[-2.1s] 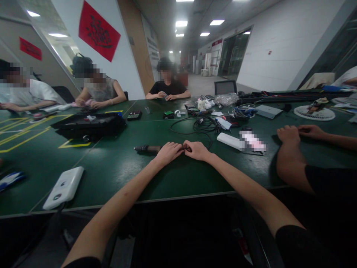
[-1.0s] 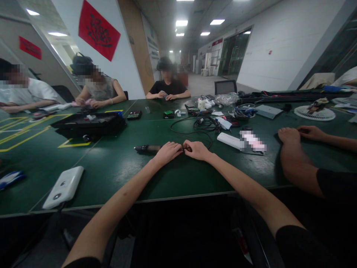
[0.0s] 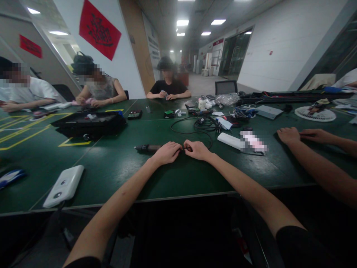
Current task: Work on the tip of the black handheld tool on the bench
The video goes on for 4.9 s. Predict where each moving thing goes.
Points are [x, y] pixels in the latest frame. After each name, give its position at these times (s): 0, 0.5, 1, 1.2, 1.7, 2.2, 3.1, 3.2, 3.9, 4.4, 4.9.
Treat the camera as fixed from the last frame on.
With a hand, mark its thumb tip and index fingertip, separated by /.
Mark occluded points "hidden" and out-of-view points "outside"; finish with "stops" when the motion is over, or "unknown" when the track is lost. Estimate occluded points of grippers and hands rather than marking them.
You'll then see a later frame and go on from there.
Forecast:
left hand: [179, 152]/[182, 151] [181, 152]/[182, 151] [181, 152]/[182, 150] [181, 152]/[183, 150] [182, 153]/[185, 151] [181, 153]/[186, 151] [182, 152]/[186, 150] [181, 152]/[186, 149] [182, 151]/[187, 145] stops

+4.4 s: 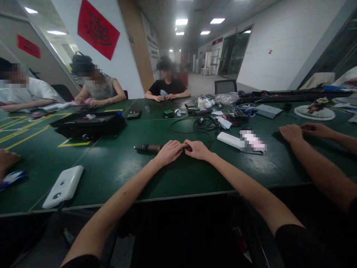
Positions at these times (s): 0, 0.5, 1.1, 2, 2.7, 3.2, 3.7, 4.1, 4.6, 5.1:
left hand: [182, 151]/[187, 145] [182, 151]/[188, 146] [182, 150]/[186, 145] [181, 150]/[185, 146] [182, 150]/[183, 147] [182, 149]/[181, 149] stops

